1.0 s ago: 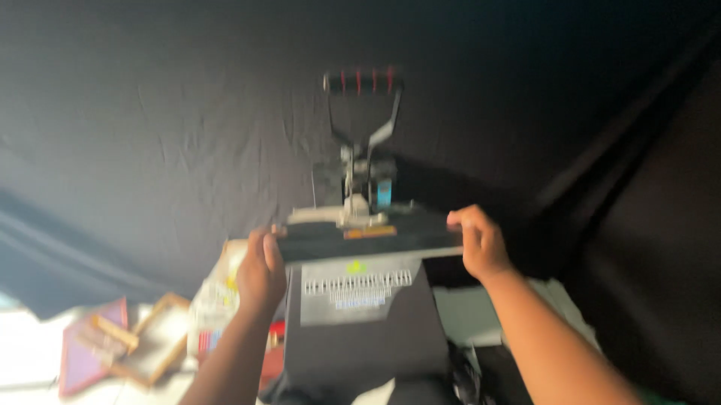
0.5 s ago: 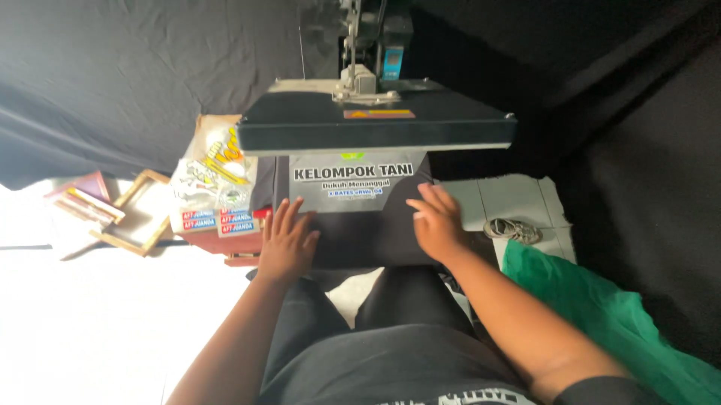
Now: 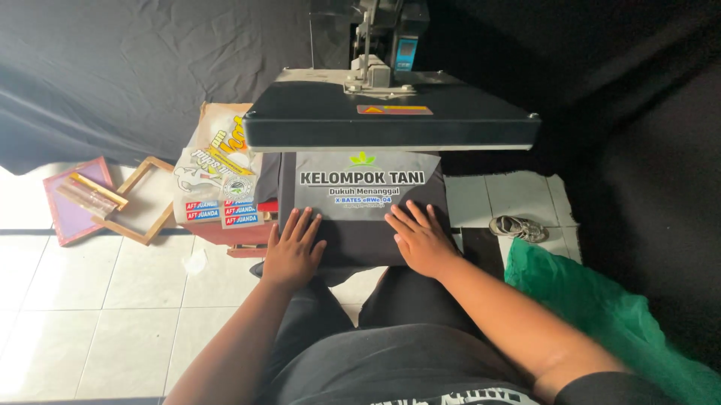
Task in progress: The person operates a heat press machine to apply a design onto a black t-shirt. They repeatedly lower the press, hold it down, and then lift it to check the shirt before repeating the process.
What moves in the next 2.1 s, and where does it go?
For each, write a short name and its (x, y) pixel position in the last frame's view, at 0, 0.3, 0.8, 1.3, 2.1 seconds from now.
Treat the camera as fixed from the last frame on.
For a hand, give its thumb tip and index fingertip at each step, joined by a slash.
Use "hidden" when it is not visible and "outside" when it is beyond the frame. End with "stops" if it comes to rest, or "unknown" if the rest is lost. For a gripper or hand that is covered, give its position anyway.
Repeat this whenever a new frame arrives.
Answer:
left hand: (325, 244)/(320, 218) (320, 247)/(317, 219) (318, 246)/(313, 218) (319, 247)/(311, 217) (332, 263)/(329, 229)
right hand: (396, 238)/(386, 217) (395, 239)/(383, 219) (395, 240)/(382, 219) (395, 240)/(384, 218) (399, 234)/(405, 201)

